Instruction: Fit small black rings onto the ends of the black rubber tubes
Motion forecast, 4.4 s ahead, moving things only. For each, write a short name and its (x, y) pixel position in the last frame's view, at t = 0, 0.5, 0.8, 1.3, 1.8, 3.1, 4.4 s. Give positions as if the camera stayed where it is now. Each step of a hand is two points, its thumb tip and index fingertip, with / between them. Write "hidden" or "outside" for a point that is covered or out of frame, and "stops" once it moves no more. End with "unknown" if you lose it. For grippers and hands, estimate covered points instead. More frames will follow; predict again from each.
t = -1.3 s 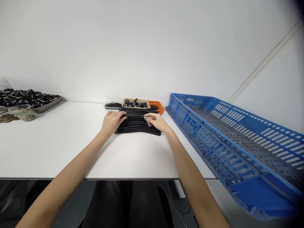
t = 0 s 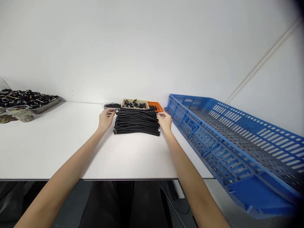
left hand: (115, 112)/(116, 110) (116, 113)/(119, 111) (116, 114)/(120, 111) (111, 115)/(113, 114) (112, 115)/(113, 119) (113, 115)/(113, 122) (116, 109)/(112, 112)
right hand: (158, 114)/(157, 114) (151, 116)/(153, 117) (153, 115)/(154, 116) (164, 115)/(162, 117) (162, 116)/(160, 118) (161, 117)/(161, 118) (170, 108)/(169, 108)

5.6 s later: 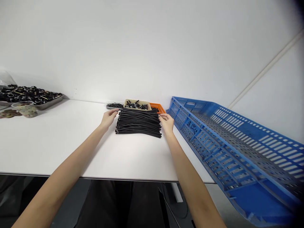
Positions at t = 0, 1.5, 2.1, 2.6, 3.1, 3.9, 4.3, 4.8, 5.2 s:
black rubber tube: hidden (137, 121) (137, 117) (138, 110) (139, 110) hidden hidden hidden hidden
left hand: (118, 112)/(119, 110) (128, 123)/(129, 120) (126, 119)/(127, 118) (118, 109)/(122, 108) (120, 108)/(122, 107) (123, 116)/(124, 115) (131, 126)/(130, 126) stops
right hand: (159, 116)/(160, 115) (148, 121)/(147, 121) (149, 118)/(148, 118) (155, 115)/(154, 114) (159, 114)/(156, 112) (157, 117)/(153, 116) (153, 118)/(150, 118) (165, 114)/(164, 112) (154, 120)/(150, 118)

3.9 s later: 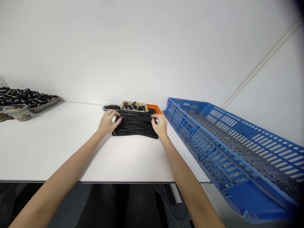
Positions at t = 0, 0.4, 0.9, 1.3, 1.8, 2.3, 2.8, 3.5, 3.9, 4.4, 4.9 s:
black rubber tube: hidden hidden hidden hidden hidden hidden (137, 129) (137, 119) (136, 112) hidden hidden
left hand: (120, 117)/(121, 117) (129, 128)/(127, 128) (129, 128)/(128, 129) (129, 127)/(128, 127) (129, 126)/(128, 126) (128, 126)/(128, 126) (129, 126)/(128, 126) (126, 119)/(126, 118) (118, 112)/(120, 111) (115, 113)/(118, 111) (129, 127)/(128, 126)
right hand: (154, 119)/(150, 117) (150, 120)/(147, 119) (162, 116)/(160, 113) (151, 121)/(147, 120) (143, 128)/(141, 129) (148, 130)/(146, 129) (153, 132)/(151, 131) (156, 123)/(155, 122) (157, 117)/(156, 116) (155, 119)/(153, 119) (152, 120)/(150, 120)

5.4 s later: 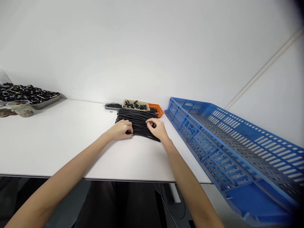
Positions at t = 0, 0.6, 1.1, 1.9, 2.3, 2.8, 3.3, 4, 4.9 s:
black rubber tube: (138, 134) (136, 117) (136, 111) hidden hidden hidden hidden hidden hidden
black rubber tube: hidden hidden hidden (138, 133) (137, 133) (137, 125) (137, 112) (137, 111) hidden
left hand: (132, 134)/(132, 134) (126, 116)/(125, 115) (120, 109)/(124, 108) (131, 134)/(132, 133) (129, 134)/(130, 133) (129, 126)/(130, 125) (122, 112)/(120, 110) (117, 108)/(118, 106) (124, 119)/(126, 117)
right hand: (148, 123)/(146, 124) (150, 119)/(148, 118) (156, 118)/(151, 115) (153, 120)/(149, 119) (152, 121)/(148, 121) (144, 127)/(143, 126) (154, 116)/(155, 116) (157, 115)/(158, 116) (154, 118)/(152, 118)

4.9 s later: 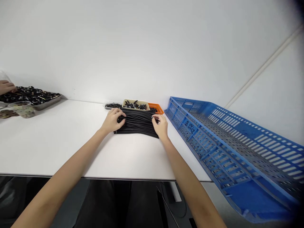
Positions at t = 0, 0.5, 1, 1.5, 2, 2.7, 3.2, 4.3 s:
black rubber tube: hidden (136, 125) (136, 117) (136, 112) (137, 110) (137, 111) hidden hidden
left hand: (124, 119)/(126, 117) (126, 121)/(127, 122) (126, 117)/(125, 114) (120, 111)/(121, 112) (119, 108)/(122, 108) (120, 112)/(122, 109) (128, 124)/(129, 122) (113, 114)/(113, 113)
right hand: (154, 118)/(152, 117) (142, 126)/(142, 126) (148, 120)/(147, 120) (152, 117)/(151, 118) (158, 116)/(155, 112) (158, 118)/(155, 116) (156, 119)/(152, 118) (142, 127)/(140, 128)

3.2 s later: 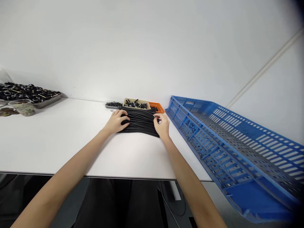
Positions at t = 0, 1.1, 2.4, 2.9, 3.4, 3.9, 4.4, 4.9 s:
black rubber tube: hidden (136, 126) (136, 113) (138, 107) (138, 108) hidden hidden hidden
left hand: (128, 123)/(129, 121) (113, 112)/(113, 111) (118, 110)/(121, 108) (118, 106)/(119, 104) (119, 107)/(120, 105) (124, 116)/(124, 114) (131, 130)/(130, 128) (130, 129)/(130, 129)
right hand: (156, 118)/(153, 117) (142, 126)/(141, 127) (150, 117)/(148, 117) (159, 114)/(155, 111) (156, 115)/(152, 111) (155, 117)/(151, 115) (151, 119)/(148, 117) (157, 117)/(154, 114)

